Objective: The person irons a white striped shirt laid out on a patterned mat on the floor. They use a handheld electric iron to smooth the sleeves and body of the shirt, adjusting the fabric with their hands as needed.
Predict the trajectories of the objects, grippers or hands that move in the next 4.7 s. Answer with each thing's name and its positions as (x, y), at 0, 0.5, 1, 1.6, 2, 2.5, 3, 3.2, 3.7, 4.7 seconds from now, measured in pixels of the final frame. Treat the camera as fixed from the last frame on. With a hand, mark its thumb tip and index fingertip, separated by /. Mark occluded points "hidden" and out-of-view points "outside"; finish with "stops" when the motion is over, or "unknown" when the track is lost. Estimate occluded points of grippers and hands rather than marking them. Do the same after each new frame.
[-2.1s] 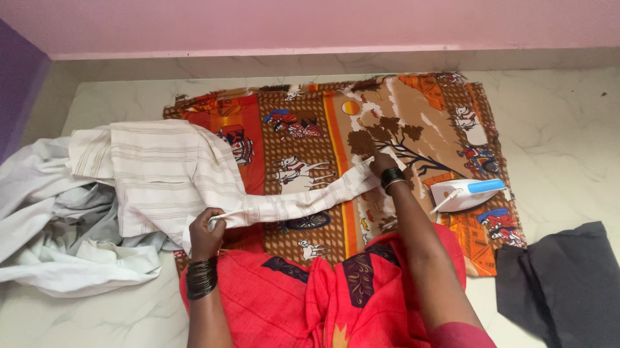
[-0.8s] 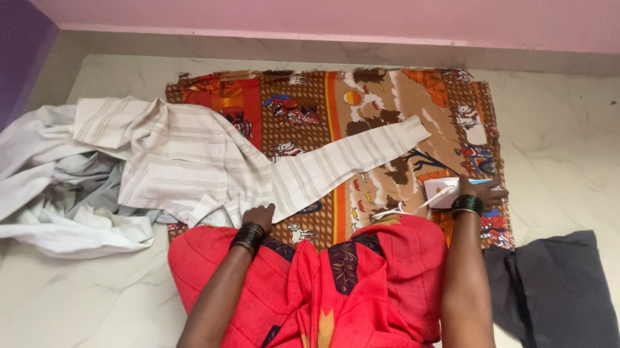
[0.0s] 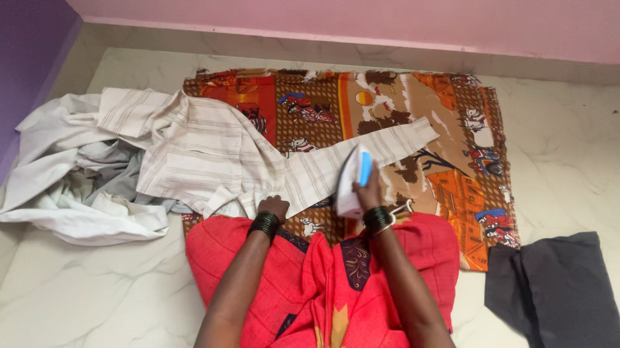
white and blue electric iron: (356, 180) (332, 190) (380, 179) (326, 179) (306, 199) (303, 195) (305, 196) (303, 196) (288, 175) (298, 177)
left hand: (283, 219)/(284, 211) (284, 214)/(287, 211) (284, 215)/(286, 211) (286, 214)/(284, 210) (275, 160)/(281, 154) (279, 166)/(279, 158) (282, 164)/(276, 160) (281, 164)/(276, 162) (277, 167)/(275, 159) (278, 199)/(279, 177)
right hand: (356, 187)/(376, 164) (333, 192)/(347, 166) (378, 170)/(402, 150) (328, 181)/(343, 157) (320, 207)/(312, 180) (322, 206)/(313, 179) (322, 206)/(314, 180) (318, 204)/(311, 177) (292, 174)/(302, 149) (304, 177)/(309, 152)

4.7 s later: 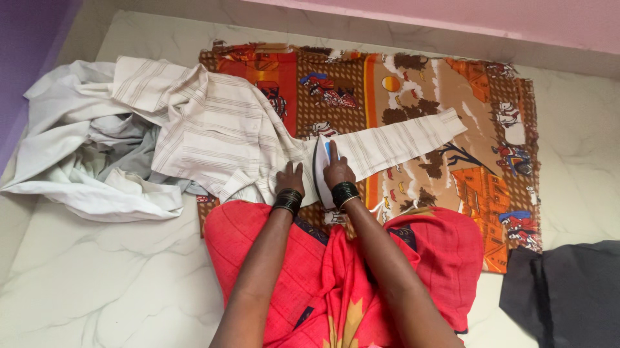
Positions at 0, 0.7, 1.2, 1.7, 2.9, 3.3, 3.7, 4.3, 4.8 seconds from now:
white and blue electric iron: (326, 168) (368, 169) (373, 180) (378, 163) (440, 155) (413, 153) (438, 138) (449, 136) (434, 145)
left hand: (298, 187)/(300, 165) (289, 188)/(293, 165) (318, 201)/(317, 175) (315, 213)/(315, 171) (307, 198)/(311, 196) (308, 198)/(309, 197) (307, 199)/(307, 198) (308, 203)/(305, 198) (316, 204)/(305, 197)
right hand: (328, 167)/(335, 140) (371, 168)/(376, 144) (377, 194)/(388, 171) (380, 177)/(392, 150) (439, 161)/(465, 142) (414, 155)/(436, 138) (435, 133)/(465, 124) (450, 135)/(473, 118) (436, 153)/(445, 124)

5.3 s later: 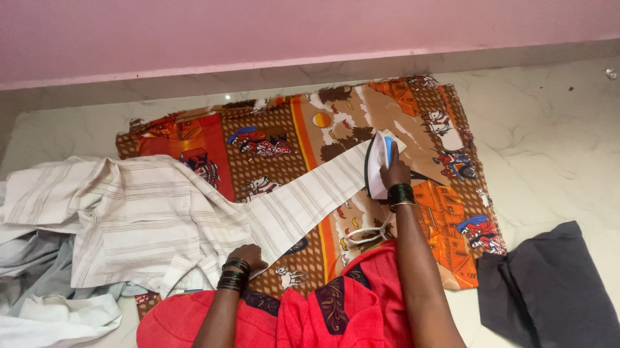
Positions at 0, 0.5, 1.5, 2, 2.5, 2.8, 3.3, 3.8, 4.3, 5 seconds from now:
white and blue electric iron: (382, 164) (357, 168) (356, 175) (341, 204) (336, 215) (361, 203) (360, 207) (350, 214) (350, 194) (349, 187)
left hand: (265, 264)/(258, 259) (275, 254)/(259, 221) (274, 261)/(259, 222) stops
right hand: (382, 167)/(397, 140) (356, 171)/(374, 147) (352, 170)/(376, 150) (339, 201)/(350, 191) (348, 215)/(341, 202) (382, 197)/(372, 191) (379, 203)/(369, 193) (354, 218)/(358, 201) (347, 192)/(363, 186) (347, 184)/(364, 181)

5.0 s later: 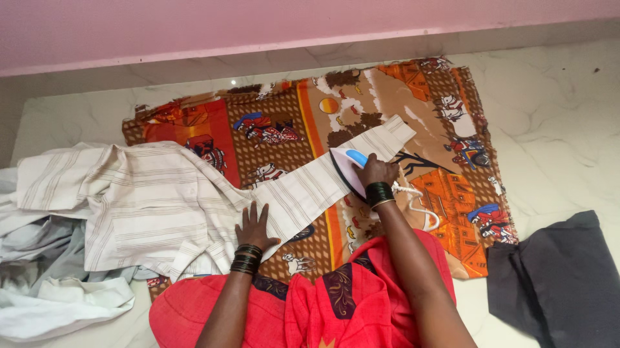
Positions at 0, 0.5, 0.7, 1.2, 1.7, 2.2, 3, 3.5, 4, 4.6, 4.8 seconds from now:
white and blue electric iron: (355, 170) (336, 192) (338, 176) (365, 180) (334, 177) (315, 211) (301, 213) (319, 193) (342, 179) (354, 167) (358, 168)
right hand: (352, 167)/(370, 165) (333, 190)/(340, 171) (337, 172)/(347, 158) (364, 174)/(377, 158) (332, 173)/(341, 155) (316, 213)/(312, 191) (302, 214)/(298, 193) (319, 190)/(324, 169) (343, 180)/(351, 154) (356, 170)/(368, 145) (355, 165)/(365, 153)

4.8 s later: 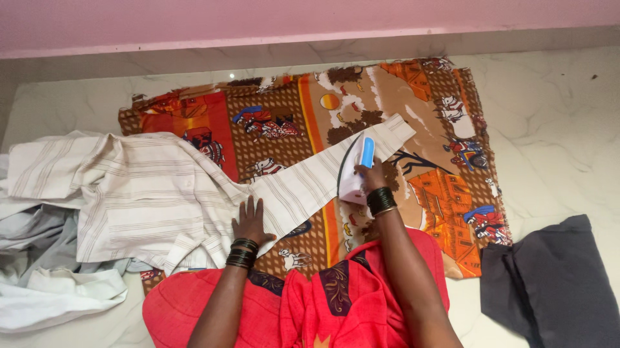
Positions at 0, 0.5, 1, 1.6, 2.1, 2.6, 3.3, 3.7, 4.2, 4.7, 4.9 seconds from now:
white and blue electric iron: (357, 167) (371, 161) (384, 152) (385, 144) (369, 153) (352, 175) (352, 178) (349, 193) (353, 195) (354, 188) (346, 196)
right hand: (355, 164)/(365, 152) (369, 150)/(380, 147) (385, 141)/(393, 137) (391, 133)/(389, 134) (373, 144)/(371, 141) (356, 169)/(357, 162) (364, 175)/(360, 158) (345, 191)/(352, 178) (344, 198)/(354, 184) (342, 186)/(356, 176) (335, 202)/(345, 184)

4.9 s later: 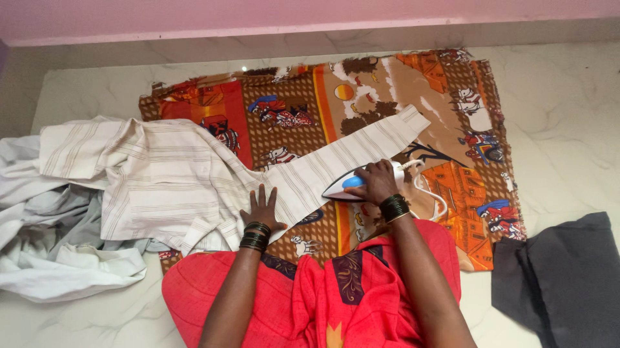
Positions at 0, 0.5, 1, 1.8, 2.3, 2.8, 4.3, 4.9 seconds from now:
white striped shirt: (206, 185) (206, 185) (206, 185) (206, 185) (206, 185) (202, 188) (197, 188) (193, 186)
white and blue electric iron: (358, 185) (339, 181) (362, 169) (310, 194) (298, 190) (291, 210) (291, 206) (287, 204)
left hand: (286, 228)/(274, 187) (286, 228)/(275, 187) (287, 227)/(274, 186) (284, 229)/(274, 187) (283, 229)/(273, 192) (260, 169)/(261, 168) (261, 175)/(256, 172) (258, 175)/(254, 174)
right hand: (347, 189)/(358, 172) (327, 184)/(341, 169) (364, 173)/(378, 163) (312, 201)/(314, 170) (302, 194)/(301, 165) (300, 217)/(287, 188) (298, 213)/(290, 184) (294, 209)/(287, 180)

